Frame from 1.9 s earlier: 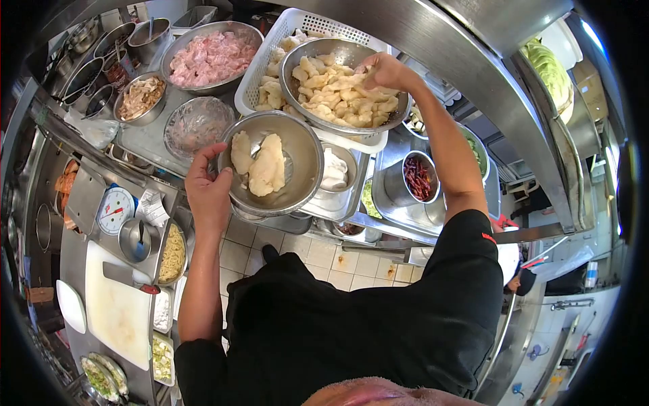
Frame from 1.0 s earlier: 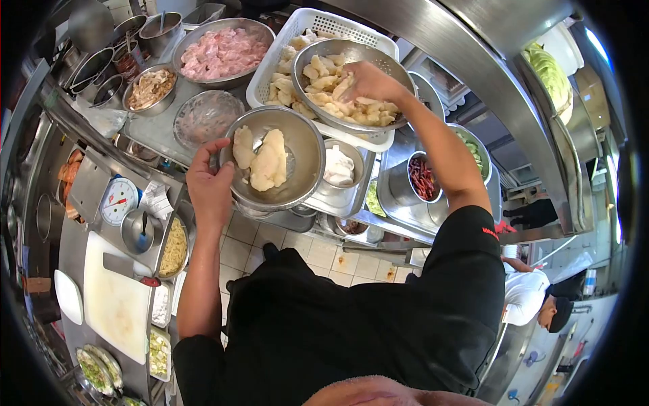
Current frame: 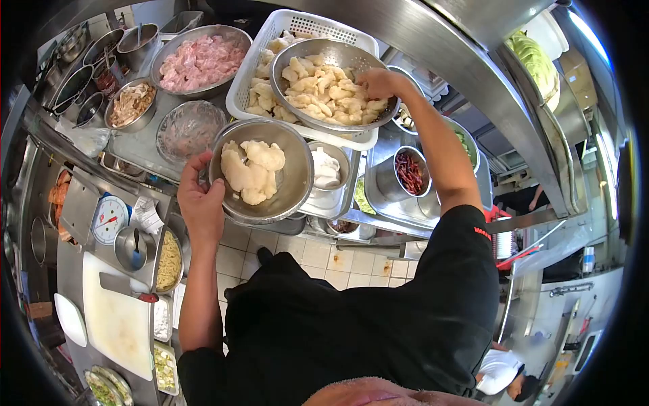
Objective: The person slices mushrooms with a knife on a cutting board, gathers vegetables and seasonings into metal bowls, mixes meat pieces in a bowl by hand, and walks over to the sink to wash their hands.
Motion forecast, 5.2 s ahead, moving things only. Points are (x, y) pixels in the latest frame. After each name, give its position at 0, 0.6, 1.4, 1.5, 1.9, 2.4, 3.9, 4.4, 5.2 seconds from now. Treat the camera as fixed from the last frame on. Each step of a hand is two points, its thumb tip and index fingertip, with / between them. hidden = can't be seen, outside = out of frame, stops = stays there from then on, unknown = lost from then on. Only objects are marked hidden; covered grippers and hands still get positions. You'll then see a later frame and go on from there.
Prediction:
steel mixing bowl: (262, 170) (257, 173) (257, 170) (259, 168) (257, 158) (249, 161) (261, 169) stops
handful of pale meat slices: hidden (345, 74) (351, 68) (349, 63) (296, 111) (255, 155) (258, 178) (263, 165) (263, 165)
handful of pale meat slices: hidden hidden hidden hidden hidden hidden hidden (312, 108) (328, 96)
right hand: (367, 99)/(361, 89) (350, 78)/(344, 75) (349, 56)/(353, 51) (350, 49)/(349, 49) (291, 111)/(277, 88) (259, 169)/(239, 132) (270, 172)/(252, 154) (324, 122)/(309, 101) (339, 92)/(327, 81)

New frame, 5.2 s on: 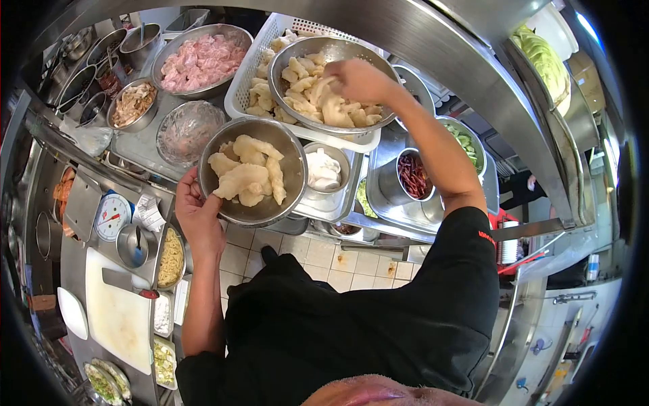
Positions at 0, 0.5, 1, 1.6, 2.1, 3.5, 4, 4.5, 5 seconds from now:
steel mixing bowl: (253, 171) (254, 169) (261, 165) (260, 169) (267, 169) (243, 173) (235, 181) (229, 189) (234, 188)
handful of pale meat slices: (328, 96) (355, 91) (266, 127) (255, 165) (260, 166) (220, 187) stops
left hand: (219, 191)/(202, 166) (218, 188)/(201, 164) (228, 187)/(212, 160) (228, 189)/(211, 164) (234, 189)/(218, 163) (209, 197)/(193, 172) (202, 207)/(187, 180) (198, 212)/(180, 189) (202, 211)/(186, 187)
right hand: (339, 93)/(327, 80) (357, 87)/(347, 79) (294, 131)/(284, 117) (304, 169)/(275, 160) (303, 165)/(283, 162) (317, 67)/(317, 61) (330, 69)/(332, 75) (350, 125)/(350, 103) (356, 77)/(363, 71)

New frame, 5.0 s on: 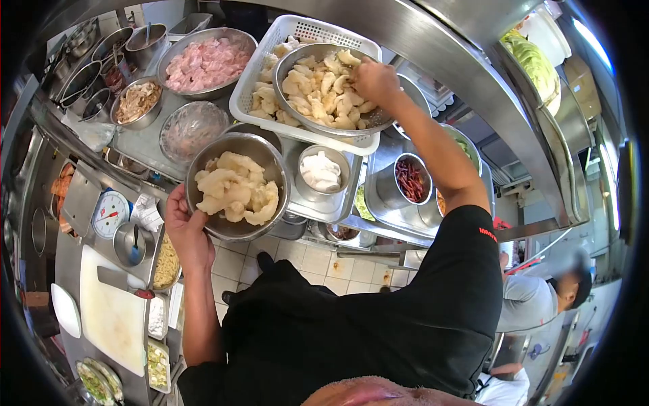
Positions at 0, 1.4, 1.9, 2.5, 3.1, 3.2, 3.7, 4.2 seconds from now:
steel mixing bowl: (237, 186) (232, 184) (224, 191) (143, 332) outside outside outside hidden
pale meat slice: (350, 63) (347, 64) (281, 77) (147, 296) hidden hidden hidden hidden
left hand: (205, 207)/(189, 183) (203, 205)/(187, 181) (204, 206)/(185, 184) (155, 322)/(138, 317) outside outside outside outside
right hand: (356, 83)/(363, 78) (350, 59)/(344, 51) (300, 66)/(285, 51) (155, 273)/(144, 260) (148, 361)/(147, 357) (143, 362)/(143, 359) outside unknown

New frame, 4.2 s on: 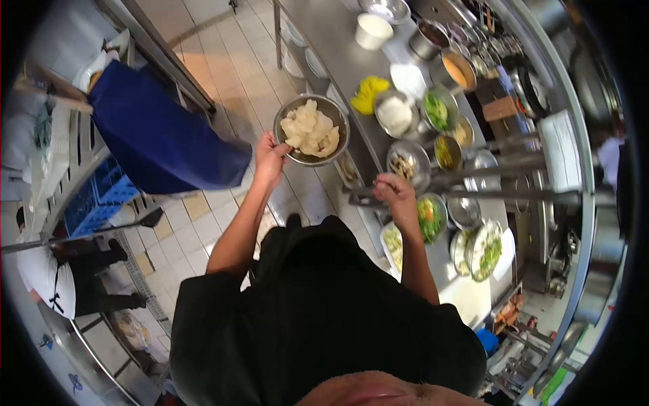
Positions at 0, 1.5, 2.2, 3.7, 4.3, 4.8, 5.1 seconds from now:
steel mixing bowl: (311, 130) outside outside hidden hidden hidden hidden
left hand: (289, 146)/(283, 140) outside outside (353, 167)/(360, 181) (318, 286)/(320, 286) (191, 384)/(193, 384) (239, 359)/(243, 358)
right hand: (382, 185)/(379, 180) outside (263, 10)/(263, 16) (217, 247)/(221, 245) (132, 311)/(153, 326) (114, 311)/(121, 314) (106, 341)/(111, 345)

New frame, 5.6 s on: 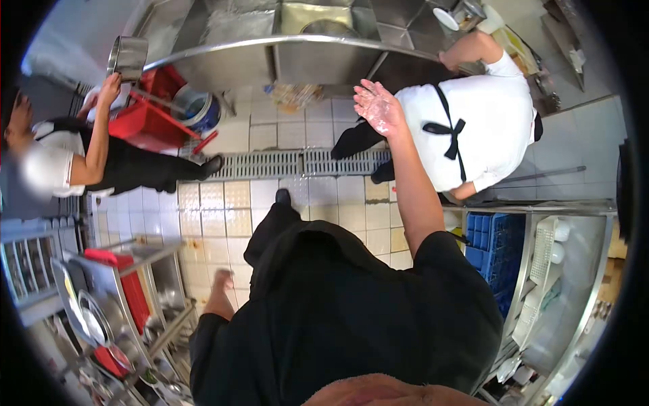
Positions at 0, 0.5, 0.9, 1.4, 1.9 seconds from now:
left hand: (232, 270)/(233, 277) (270, 38)/(268, 32) (280, 24)/(275, 22) (273, 28)/(267, 26) (270, 29)/(266, 30)
right hand: (379, 84)/(365, 84) outside outside outside outside

